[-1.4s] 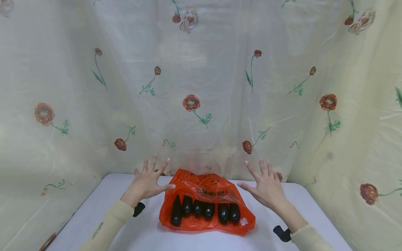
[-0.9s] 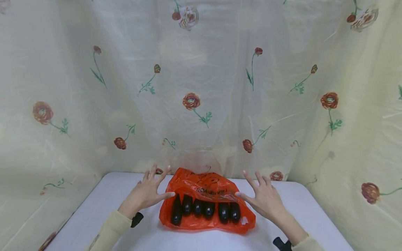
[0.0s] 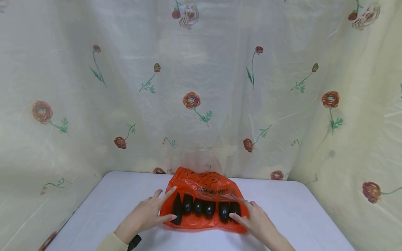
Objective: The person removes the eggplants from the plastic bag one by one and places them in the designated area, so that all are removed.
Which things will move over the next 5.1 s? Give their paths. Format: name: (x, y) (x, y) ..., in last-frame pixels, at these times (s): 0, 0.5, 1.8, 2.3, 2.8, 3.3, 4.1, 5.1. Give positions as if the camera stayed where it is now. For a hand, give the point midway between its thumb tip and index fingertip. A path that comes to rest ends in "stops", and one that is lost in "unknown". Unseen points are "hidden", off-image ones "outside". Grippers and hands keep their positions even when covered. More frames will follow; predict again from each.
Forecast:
left hand: (182, 197) (185, 204) (183, 198) stops
right hand: (236, 201) (237, 205) (240, 201) (239, 203) (238, 204) (238, 207) (238, 207) (245, 211)

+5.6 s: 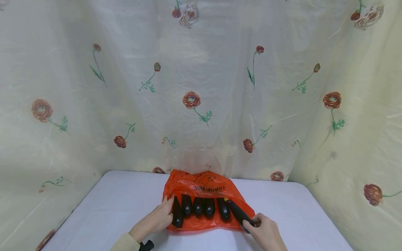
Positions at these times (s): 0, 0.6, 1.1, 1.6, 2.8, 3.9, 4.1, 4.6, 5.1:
dark purple eggplant: (242, 216) (243, 222) (247, 217) (252, 206) (260, 197) (260, 203) (260, 202) (259, 202) (254, 202)
right hand: (248, 217) (253, 222) (257, 217) (262, 208) (267, 197) (266, 202) stops

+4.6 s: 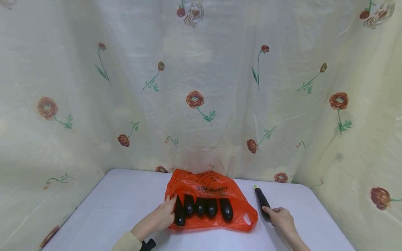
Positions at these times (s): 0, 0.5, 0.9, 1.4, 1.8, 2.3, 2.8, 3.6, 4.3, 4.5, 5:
right hand: (268, 204) (267, 204) (267, 204) (267, 203) (269, 202) (268, 197) (260, 192) (244, 187) (233, 194) (232, 196) (231, 200)

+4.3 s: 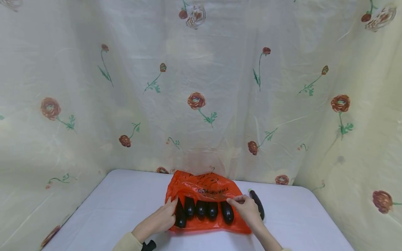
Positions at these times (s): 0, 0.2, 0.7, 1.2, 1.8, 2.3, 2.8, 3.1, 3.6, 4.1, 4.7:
right hand: (234, 195) (233, 198) (232, 201) (232, 204) (230, 206) (230, 207) (230, 206) (231, 206) (229, 206) (229, 205) (231, 215)

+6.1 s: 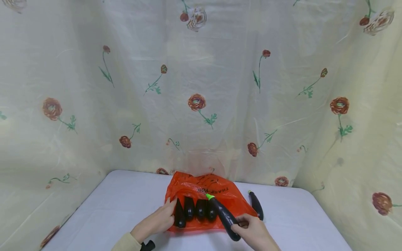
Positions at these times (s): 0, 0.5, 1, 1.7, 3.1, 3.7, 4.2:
dark purple eggplant: (225, 218) (241, 204) (257, 194) (268, 195) (271, 205) (270, 208) (271, 209)
right hand: (235, 217) (249, 205) (264, 196) (273, 197) (275, 206) stops

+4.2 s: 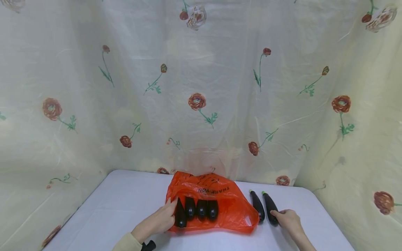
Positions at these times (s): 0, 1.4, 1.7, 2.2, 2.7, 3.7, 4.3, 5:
right hand: (274, 208) (280, 200) (275, 198) (258, 190) (240, 188) (221, 200) (219, 203) (216, 202)

